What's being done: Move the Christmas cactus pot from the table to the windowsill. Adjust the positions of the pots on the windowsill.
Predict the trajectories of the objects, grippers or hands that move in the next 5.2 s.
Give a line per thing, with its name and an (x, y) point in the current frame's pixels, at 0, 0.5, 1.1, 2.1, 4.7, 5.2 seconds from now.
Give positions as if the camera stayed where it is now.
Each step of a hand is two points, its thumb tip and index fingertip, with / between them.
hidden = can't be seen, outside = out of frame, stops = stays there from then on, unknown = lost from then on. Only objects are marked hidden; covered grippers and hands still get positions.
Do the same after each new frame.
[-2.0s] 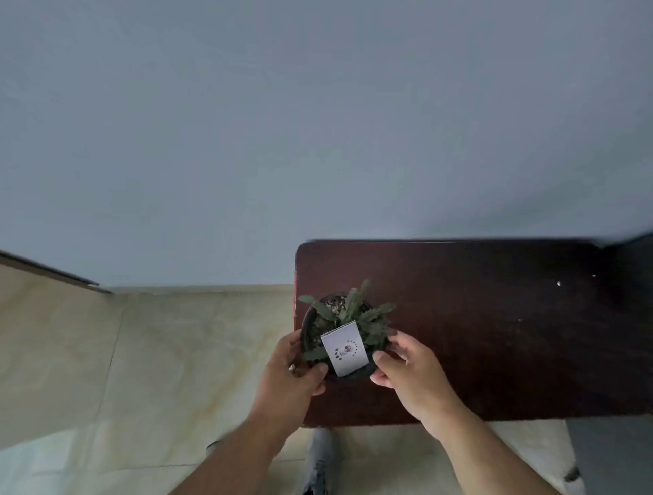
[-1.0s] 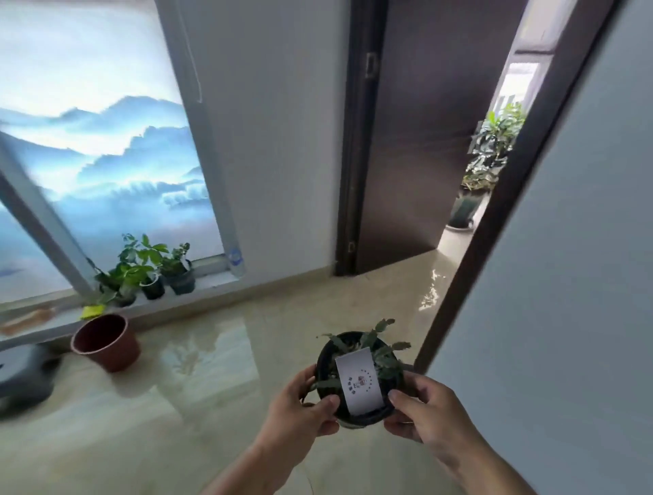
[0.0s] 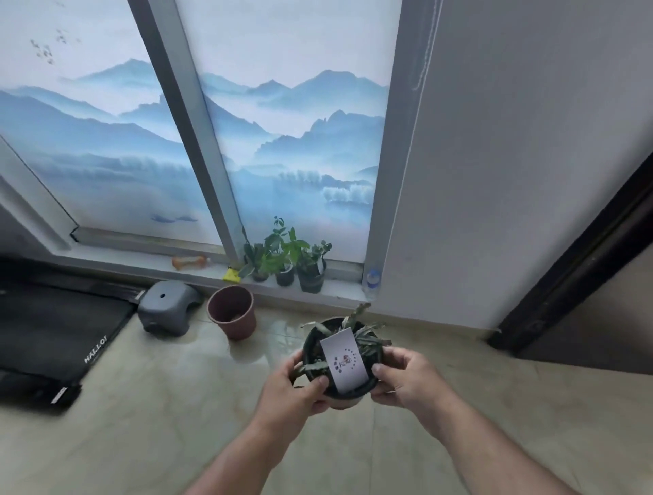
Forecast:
Christmas cactus in small dark pot: (343, 361) (324, 267) (339, 276) (342, 278) (334, 283) (334, 283)
white printed cactus label card: (344, 360) (319, 253) (337, 267) (340, 269) hidden hidden
left hand: (328, 381)/(321, 352) (312, 275)/(306, 257) (333, 281)/(326, 271) (344, 290)/(331, 285) unknown
right hand: (373, 370)/(366, 360) (342, 271)/(335, 265) (351, 275)/(346, 272) (348, 273)/(349, 272) unknown

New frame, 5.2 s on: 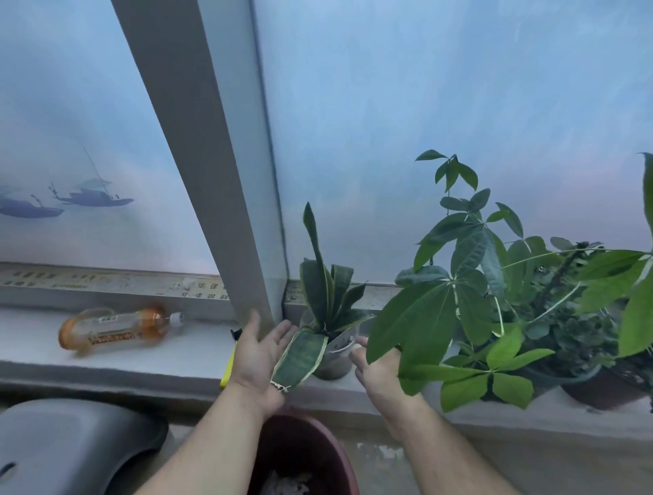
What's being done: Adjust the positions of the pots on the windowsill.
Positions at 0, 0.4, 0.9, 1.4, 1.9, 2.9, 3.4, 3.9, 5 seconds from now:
money tree in white-rimmed pot: (439, 347) (439, 347) (439, 347) (439, 347) (439, 347) (439, 347) (414, 354) (420, 356) (416, 346)
left hand: (258, 307)/(294, 326) (242, 324)/(302, 329) (267, 317)/(302, 315) (291, 312)/(324, 320) (296, 325)/(320, 333) (397, 361)/(393, 345) unknown

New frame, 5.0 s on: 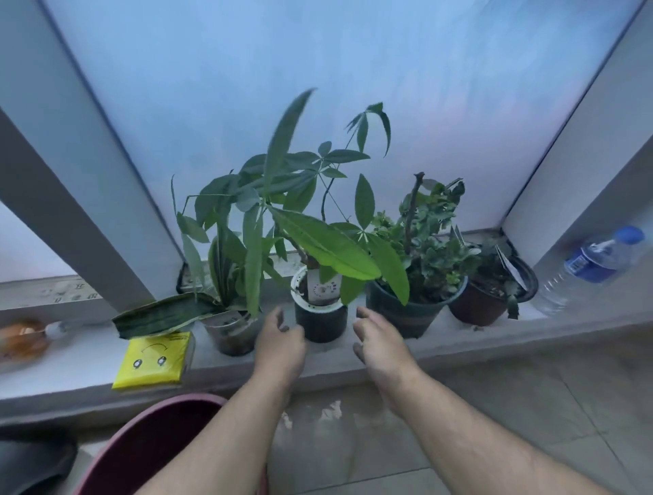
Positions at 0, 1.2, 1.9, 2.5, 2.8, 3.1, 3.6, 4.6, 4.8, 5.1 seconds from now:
white printed succulent label card: hidden (455, 257) (456, 257) (452, 267) (444, 276) (443, 276) (429, 275) (437, 275) stops
left hand: (299, 332)/(285, 309) (401, 332)/(376, 313) (399, 289)/(390, 281) (414, 291)/(401, 279) (388, 281)/(394, 266) (408, 290)/(413, 275) (389, 282)/(390, 266) (480, 278)/(461, 277) (474, 264)/(463, 266) (510, 289)/(482, 286)
right hand: (354, 325)/(340, 315) (476, 282)/(460, 276) (462, 278)/(451, 290) (467, 272)/(454, 265) (455, 290)/(452, 290) (463, 276)/(451, 270) (456, 282)/(452, 281) (526, 273)/(507, 270) (533, 281)/(521, 278) (534, 272)/(513, 272)

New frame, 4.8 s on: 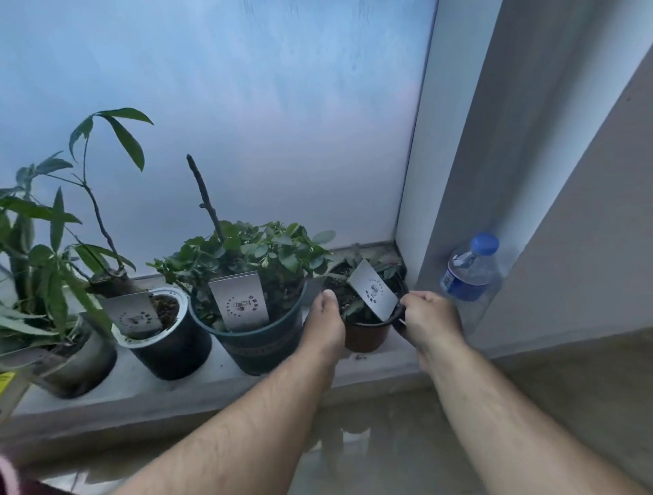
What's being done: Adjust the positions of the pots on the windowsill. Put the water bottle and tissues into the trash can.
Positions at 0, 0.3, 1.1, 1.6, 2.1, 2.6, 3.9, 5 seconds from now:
left hand: (328, 284)/(334, 286) (362, 312)/(347, 309) (287, 424)/(282, 395) outside outside outside outside outside
right hand: (400, 301)/(393, 297) (402, 291)/(391, 290) (349, 332)/(342, 336) outside (1, 367)/(30, 356) outside/(24, 345) (15, 348)/(30, 360) (3, 351)/(29, 352)

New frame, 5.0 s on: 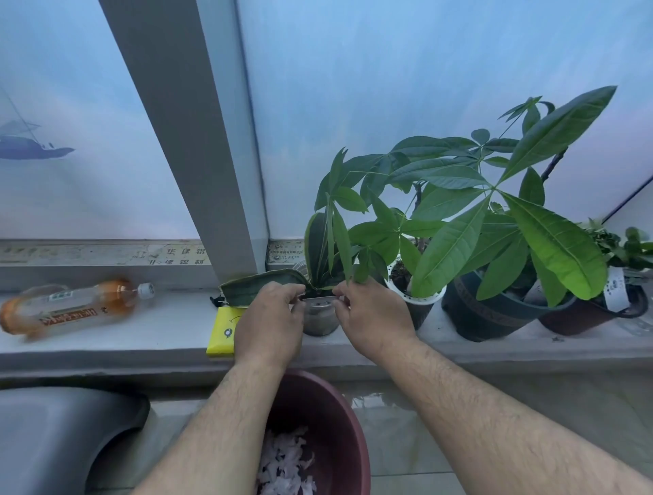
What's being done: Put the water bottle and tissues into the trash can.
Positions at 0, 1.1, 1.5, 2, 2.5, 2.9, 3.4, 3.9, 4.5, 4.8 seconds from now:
left hand: (301, 294)/(304, 281) (316, 288)/(321, 279) (414, 296)/(408, 287) (418, 268)/(422, 276) (423, 272)/(423, 275) (416, 281)/(417, 284) (438, 325)/(410, 288) (513, 358)/(481, 312) (539, 282)/(531, 268) (544, 276)/(533, 268)
right hand: (336, 293)/(338, 295) (429, 324)/(430, 320) (455, 277)/(454, 279) (459, 280)/(462, 290) (460, 287)/(458, 305) (459, 288)/(464, 306) (466, 290)/(469, 301) (529, 328)/(521, 318) (608, 283)/(607, 297) (592, 277)/(577, 270)

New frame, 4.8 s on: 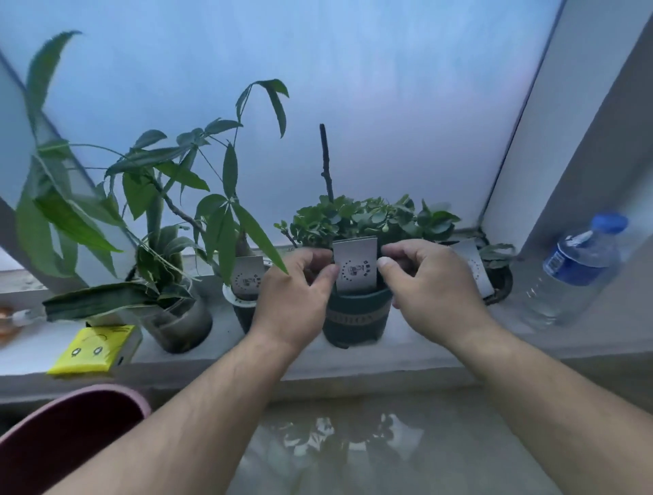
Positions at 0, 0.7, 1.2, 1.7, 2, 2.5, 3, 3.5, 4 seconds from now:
left hand: (335, 260)/(334, 254) (341, 263)/(347, 281) (339, 266)/(342, 286) (332, 262)/(336, 260) (338, 256)/(345, 268) (335, 266)/(335, 267) (400, 312)/(395, 302) (462, 268)/(466, 276) (458, 258)/(466, 274)
right hand: (380, 256)/(374, 250) (379, 262)/(373, 281) (378, 261)/(371, 278) (378, 261)/(369, 265) (378, 256)/(372, 276) (378, 261)/(372, 267) (450, 285)/(447, 289) (508, 276)/(503, 283) (497, 280)/(493, 294)

